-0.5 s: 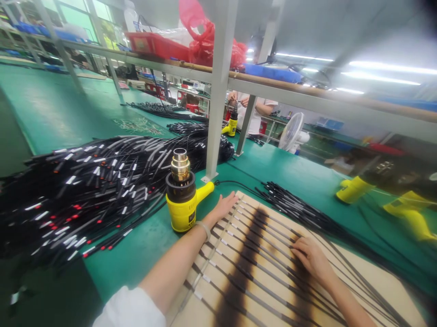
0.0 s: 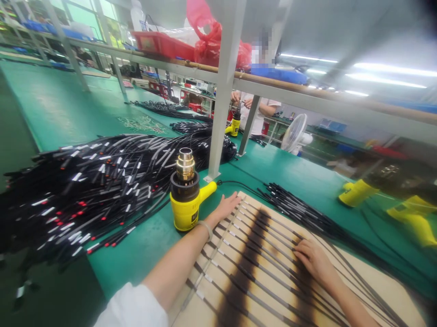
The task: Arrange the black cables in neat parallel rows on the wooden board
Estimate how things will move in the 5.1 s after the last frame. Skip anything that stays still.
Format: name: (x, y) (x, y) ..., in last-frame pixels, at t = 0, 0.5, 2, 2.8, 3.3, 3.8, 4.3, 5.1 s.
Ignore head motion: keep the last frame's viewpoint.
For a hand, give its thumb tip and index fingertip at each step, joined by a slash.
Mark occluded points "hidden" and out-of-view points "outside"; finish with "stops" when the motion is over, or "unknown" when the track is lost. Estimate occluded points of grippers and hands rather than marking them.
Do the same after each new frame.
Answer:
black cable with white label: (290, 250) (291, 246) (287, 249) (289, 265) stops
black cable with white label: (287, 259) (287, 259) (287, 259) (280, 261) (282, 265) (283, 266) (282, 267) (288, 280)
black cable with white label: (284, 270) (284, 270) (284, 270) (284, 270) (284, 270) (284, 270) (284, 270) (285, 282)
left hand: (240, 198)/(239, 195) (240, 198)/(241, 196) (233, 214)/(229, 206) (233, 216)/(233, 208) (233, 216)/(232, 206) (233, 217)/(234, 209) (234, 217)/(234, 208) (231, 217)/(225, 205)
right hand: (296, 252)/(294, 254) (257, 222)/(252, 216) (277, 249)/(275, 250) (257, 238)/(256, 239) (264, 249)/(264, 254) (255, 250)/(254, 252) (250, 248)/(249, 247) (264, 268)/(262, 268)

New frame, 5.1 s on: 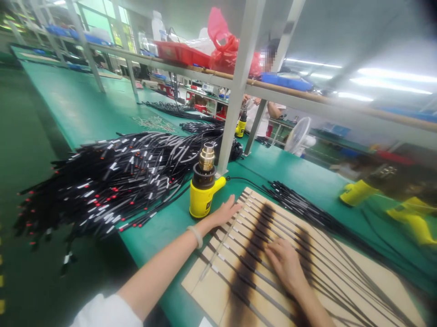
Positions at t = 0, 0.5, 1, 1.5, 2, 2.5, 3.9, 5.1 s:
black cable with white label: (280, 274) (280, 274) (280, 274) (283, 279) (284, 281) (283, 282) (287, 285) (287, 285)
right hand: (268, 249)/(267, 250) (265, 250)/(263, 253) (262, 248)/(260, 242) (235, 239)/(234, 242) (259, 260)/(256, 260) (256, 263)/(254, 261) (254, 268)/(253, 276) (256, 273)/(252, 272)

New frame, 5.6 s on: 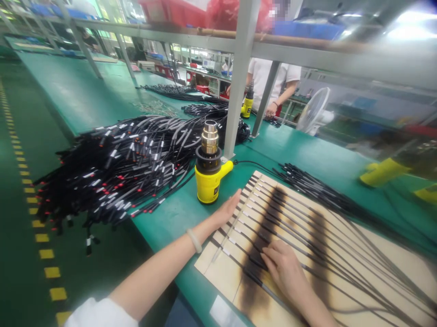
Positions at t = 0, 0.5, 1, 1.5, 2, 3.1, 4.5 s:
black cable with white label: (290, 275) (288, 278) (280, 276) stops
black cable with white label: (277, 301) (277, 301) (277, 301) (277, 301) (277, 301) (280, 309) (283, 315)
left hand: (239, 195)/(241, 191) (238, 194)/(241, 191) (238, 196)/(242, 191) (239, 196)/(242, 192) (240, 197)/(238, 188) (230, 214)/(236, 201) unknown
right hand: (267, 254)/(264, 259) (246, 236)/(245, 241) (246, 225)/(243, 229) (247, 215)/(247, 219) (275, 248)/(273, 247) (242, 262)/(239, 263) (237, 245)/(236, 252)

